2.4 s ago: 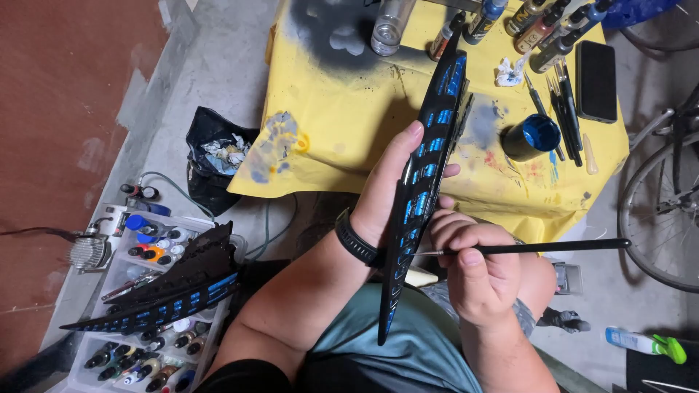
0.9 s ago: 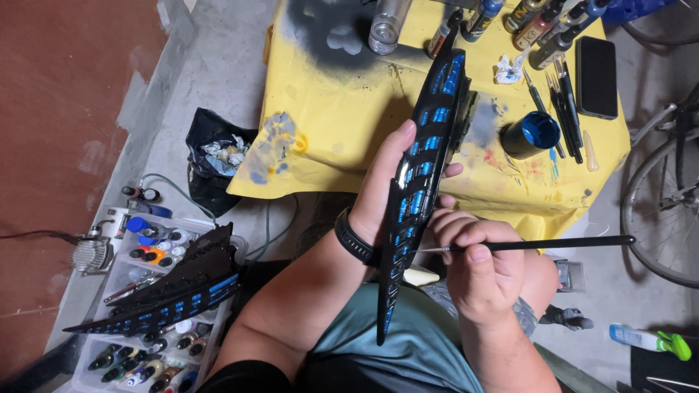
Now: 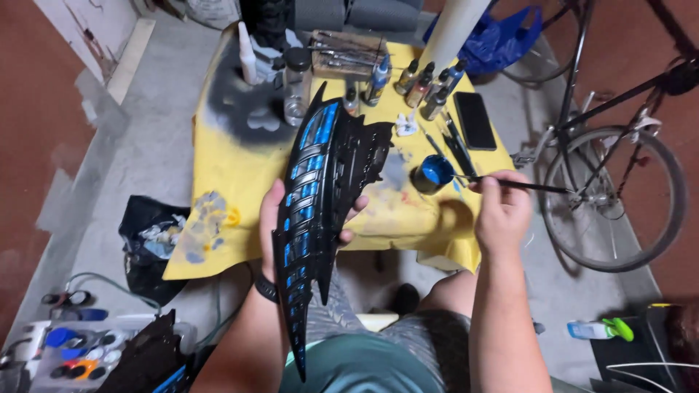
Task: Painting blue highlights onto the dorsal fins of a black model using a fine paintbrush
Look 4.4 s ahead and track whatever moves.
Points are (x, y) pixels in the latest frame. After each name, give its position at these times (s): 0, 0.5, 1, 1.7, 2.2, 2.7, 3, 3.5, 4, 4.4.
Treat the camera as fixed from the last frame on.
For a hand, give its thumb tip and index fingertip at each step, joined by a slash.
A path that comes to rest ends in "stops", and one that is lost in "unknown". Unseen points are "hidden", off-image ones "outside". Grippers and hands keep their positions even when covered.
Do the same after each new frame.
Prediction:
black model fin with blue highlights: (320, 207) (320, 204) (324, 208) (345, 220) (350, 216) (351, 214) (346, 229) stops
fine black-handled paintbrush: (518, 184) (467, 162) (512, 190) (412, 298) (412, 305) (418, 311) (423, 305) (421, 300) stops
left hand: (281, 163)/(356, 171) (279, 169)/(351, 171) (290, 174)/(343, 170) (315, 177)/(369, 188) (315, 179)/(376, 189) (317, 180)/(377, 191) (324, 182)/(373, 191) stops
right hand: (489, 179)/(492, 178) (450, 169)/(453, 164) (496, 187)/(498, 184) (388, 307)/(374, 303) (374, 320)/(368, 312) (377, 322)/(369, 314) (381, 313)/(373, 308) stops

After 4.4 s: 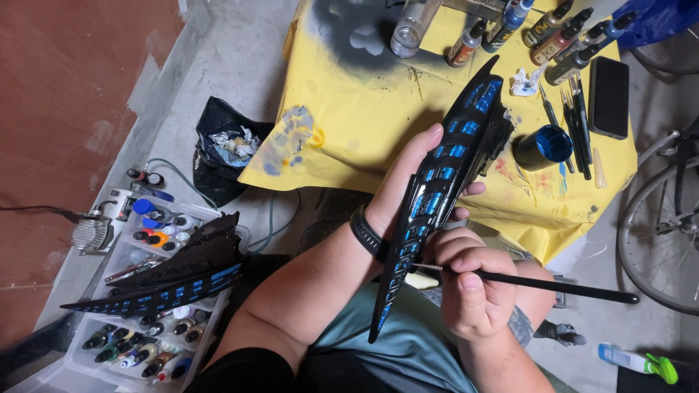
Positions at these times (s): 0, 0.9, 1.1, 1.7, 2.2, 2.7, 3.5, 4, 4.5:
fine black-handled paintbrush: (524, 281) (522, 281) (522, 281) (522, 283) (524, 283) (534, 285) (524, 317) stops
left hand: (439, 125)/(481, 149) (437, 127)/(480, 153) (437, 127)/(480, 152) (437, 126)/(479, 154) (438, 127)/(480, 150) (429, 124)/(477, 159) (419, 121)/(461, 134) stops
right hand: (470, 276)/(458, 269) (467, 277)/(455, 272) (468, 277)/(457, 270) (466, 277)/(454, 271) (468, 274)/(459, 270) (487, 280)/(472, 272) (473, 296)/(466, 284) stops

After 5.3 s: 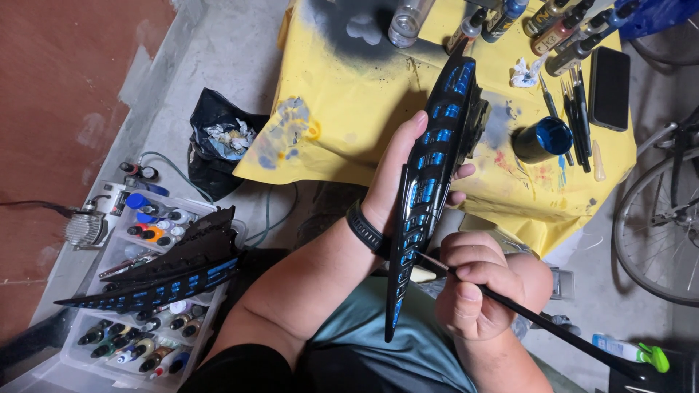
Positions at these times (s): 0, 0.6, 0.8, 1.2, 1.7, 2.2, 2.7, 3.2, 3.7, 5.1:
black model fin with blue highlights: (433, 172) (433, 173) (433, 173) (418, 153) (418, 133) (413, 142) (414, 152) (420, 160) (425, 166) (418, 161)
fine black-handled paintbrush: (524, 311) (527, 314) (525, 313) (686, 209) (594, 133) (635, 147) (597, 289) (533, 281) (531, 279) (522, 283)
left hand: (420, 114)/(464, 129) (421, 114)/(466, 128) (421, 115)/(465, 128) (400, 103)/(448, 115) (388, 101)/(454, 109) (387, 93)/(444, 100) (392, 91)/(450, 104) (401, 100)/(451, 113) (412, 106)/(456, 123) (404, 98)/(440, 111)
right hand: (471, 286)/(465, 275) (471, 290)/(465, 279) (468, 288)/(461, 277) (639, 178)/(643, 179) (573, 133)/(570, 130) (603, 135)/(603, 136) (545, 284)/(542, 272) (484, 281)/(478, 273) (480, 281)/(472, 272) (466, 274)/(459, 271)

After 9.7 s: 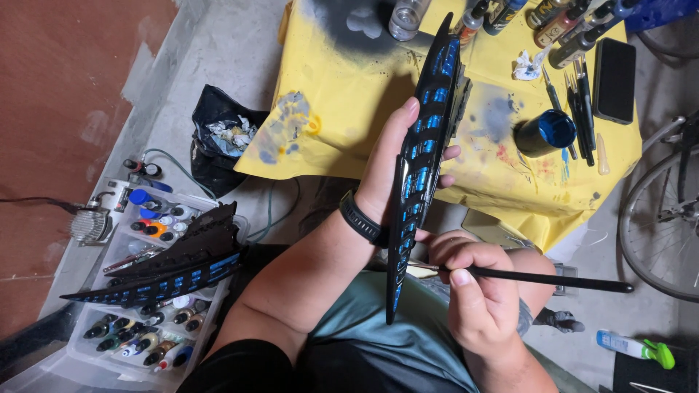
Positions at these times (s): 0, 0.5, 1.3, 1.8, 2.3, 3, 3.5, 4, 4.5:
black model fin with blue highlights: (424, 157) (424, 157) (423, 156) (430, 122) (413, 106) (418, 89) (386, 107) (320, 111) (291, 112)
fine black-handled paintbrush: (519, 276) (520, 274) (521, 273) (598, 285) (663, 172) (591, 124) (660, 168) (510, 307) (479, 310)
left hand: (411, 103)/(447, 112) (411, 102)/(448, 112) (410, 102)/(446, 114) (393, 95)/(462, 102) (368, 97)/(435, 85) (372, 92)/(426, 61) (354, 90)/(400, 70) (269, 93)/(327, 55) (241, 102)/(295, 53)
right hand: (463, 272)/(452, 268) (463, 270)/(454, 266) (464, 270)/(454, 264) (569, 282)/(548, 270) (634, 155)/(629, 153) (568, 123)/(563, 121) (638, 157)/(641, 150) (474, 289)/(479, 272) (437, 283)/(443, 272)

